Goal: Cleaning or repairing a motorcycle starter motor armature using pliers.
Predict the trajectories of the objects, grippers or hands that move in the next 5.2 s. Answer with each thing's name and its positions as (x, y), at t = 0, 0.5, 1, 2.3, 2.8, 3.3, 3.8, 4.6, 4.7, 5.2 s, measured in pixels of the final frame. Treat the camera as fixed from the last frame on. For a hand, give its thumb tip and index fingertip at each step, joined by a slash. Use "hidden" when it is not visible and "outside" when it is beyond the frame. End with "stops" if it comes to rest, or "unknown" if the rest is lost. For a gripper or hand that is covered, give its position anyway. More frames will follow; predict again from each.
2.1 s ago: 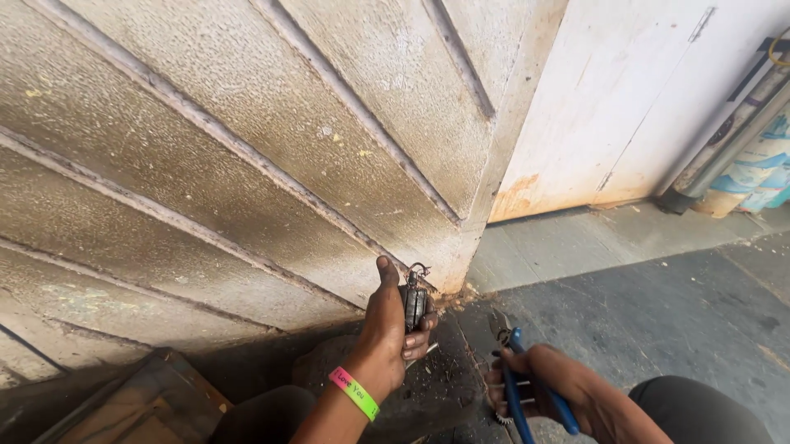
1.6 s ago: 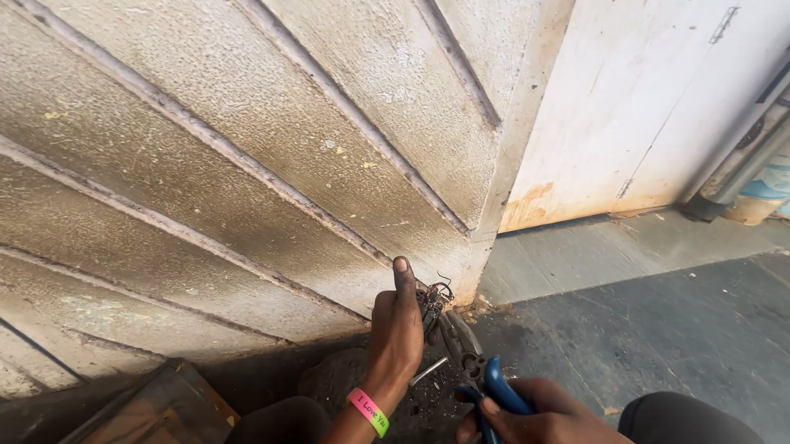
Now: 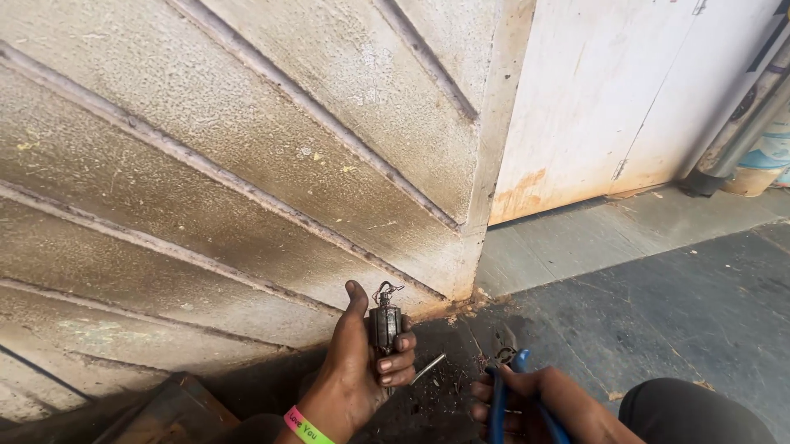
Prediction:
dark metal motor armature with copper wires: (385, 328) (402, 325) (423, 322) (393, 340) (395, 327) (400, 309) (403, 311) (414, 315) (411, 309) (404, 305)
blue-handled pliers: (511, 382) (460, 388) (454, 384) (538, 363) (509, 353) (474, 382) (469, 381) (489, 350) (484, 349) (466, 370)
left hand: (347, 286)/(400, 328) (382, 285)/(393, 350) (417, 297)/(409, 336) (352, 294)/(402, 329) (357, 287)/(402, 335) (366, 278)/(379, 323) (374, 282)/(387, 330) (405, 282)/(396, 333) (405, 280)/(392, 335) (394, 280)/(385, 328)
right hand: (518, 372)/(499, 381) (457, 403)/(468, 402) (439, 393)/(439, 407) (514, 359)/(514, 356) (494, 353)/(501, 357) (486, 379)/(455, 389) (466, 385)/(436, 406) (485, 372)/(503, 375) (474, 364)/(492, 369) (477, 376)/(440, 387)

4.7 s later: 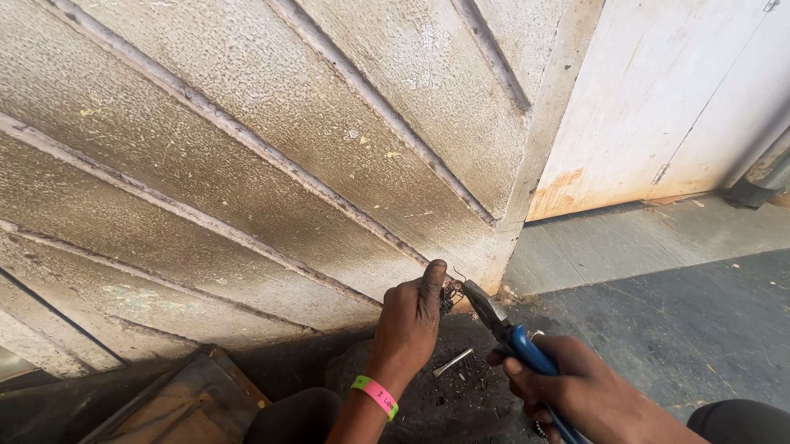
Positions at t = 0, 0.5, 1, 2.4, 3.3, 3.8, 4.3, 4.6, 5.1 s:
dark metal motor armature with copper wires: (446, 298) (438, 293) (404, 287) (420, 301) (423, 283) (432, 290) (440, 291) (439, 293) (437, 298)
blue-handled pliers: (518, 344) (503, 365) (500, 385) (530, 360) (505, 381) (499, 390) (498, 383) (492, 385) (527, 385)
left hand: (443, 268)/(424, 323) (430, 268)/(416, 315) (396, 254)/(406, 308) (404, 274)/(431, 280) (399, 253)/(441, 272) (418, 268)/(451, 277) (426, 268)/(458, 276) (427, 269)/(458, 284) (437, 276)/(442, 299)
right hand: (508, 359)/(524, 365) (517, 373)/(474, 379) (496, 391)/(474, 410) (519, 342)/(516, 355) (514, 400)/(513, 398) (505, 409)/(499, 405) (502, 394)/(502, 404) (486, 399)/(466, 401) (527, 378)/(493, 411)

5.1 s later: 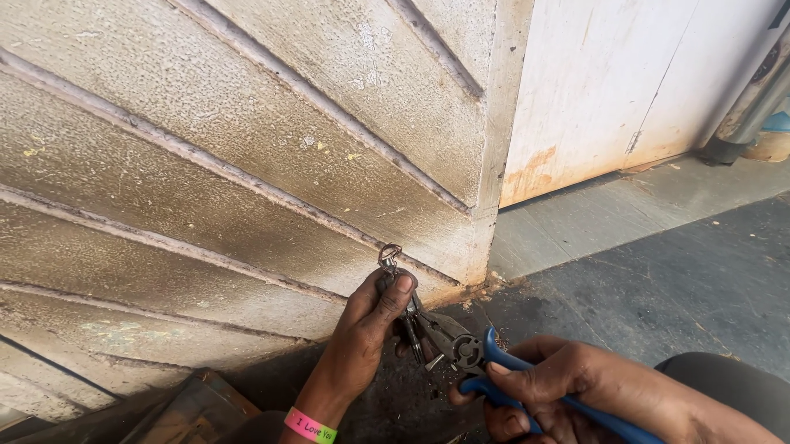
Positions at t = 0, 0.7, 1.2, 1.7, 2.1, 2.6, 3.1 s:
dark metal motor armature with copper wires: (405, 297) (405, 330) (390, 330) (401, 329) (380, 307) (371, 295) (372, 291)
blue-handled pliers: (494, 372) (478, 365) (591, 310) (560, 300) (569, 304) stops
left hand: (401, 275)/(412, 297) (399, 294)/(407, 327) (378, 295)/(411, 334) (365, 280)/(425, 328) (357, 269)/(404, 293) (347, 275)/(383, 282) (349, 277)/(382, 280)
right hand: (492, 365)/(464, 403) (483, 408)/(499, 407) (573, 269)/(547, 283) (562, 284)/(548, 281) (566, 261)/(542, 289) (563, 267)/(542, 295) (562, 273)/(540, 294)

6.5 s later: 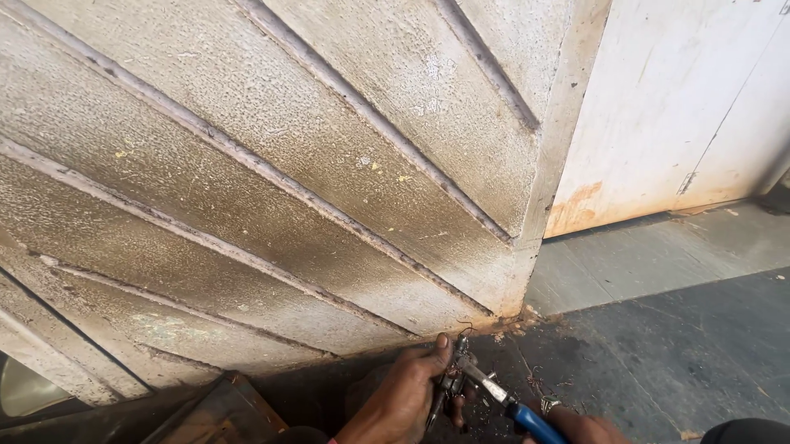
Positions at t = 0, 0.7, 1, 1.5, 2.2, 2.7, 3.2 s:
dark metal motor armature with copper wires: (452, 374) (449, 382) (428, 340) (420, 341) (444, 336) (455, 336) (453, 326)
blue-handled pliers: (518, 412) (521, 397) (535, 383) (601, 369) (587, 328) (558, 402) (549, 405)
left hand: (442, 333)/(465, 367) (443, 349)/(473, 365) (407, 328)/(427, 332) (409, 332)/(417, 329) (421, 318)/(447, 326) (428, 301)/(469, 312) (462, 335)/(477, 314)
right hand: (530, 432)/(527, 406) (532, 410)/(527, 383) (545, 381)/(531, 371) (617, 385)/(632, 389) (572, 331)/(566, 340) (591, 413)/(551, 415) (584, 411)/(546, 412)

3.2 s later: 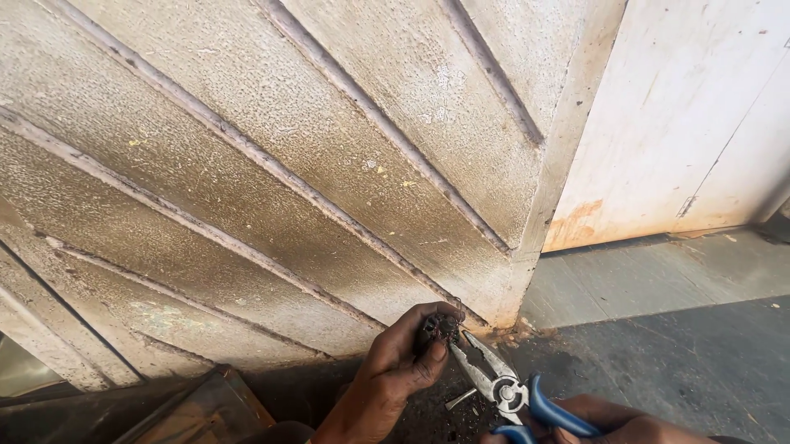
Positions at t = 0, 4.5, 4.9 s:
dark metal motor armature with copper wires: (437, 332) (428, 372) (427, 365)
left hand: (445, 340)/(460, 321) (376, 341)/(434, 348) (392, 318)/(449, 363)

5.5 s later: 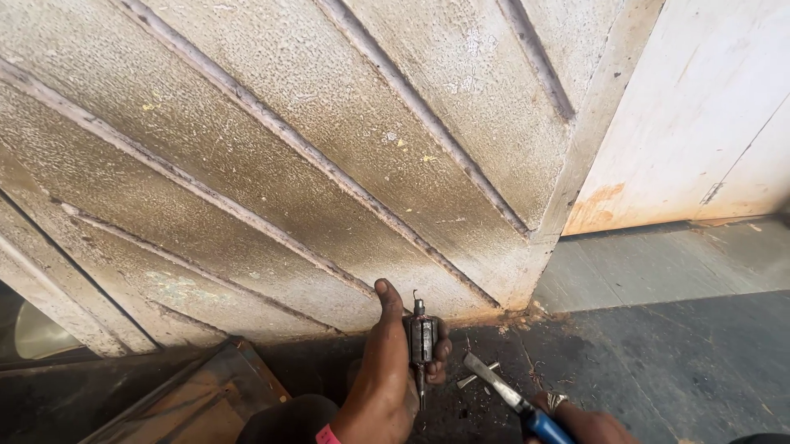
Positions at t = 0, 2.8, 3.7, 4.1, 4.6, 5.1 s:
dark metal motor armature with copper wires: (421, 340) (467, 387) (472, 370) (473, 371) (437, 344) (452, 344)
blue-handled pliers: (528, 414) hidden (537, 393) (532, 392) (532, 382) (515, 408)
left hand: (376, 291)/(435, 340) (471, 313)/(511, 403) (460, 295)/(456, 373) (463, 295)/(456, 374) (418, 287)/(449, 349) (424, 279)/(460, 342)

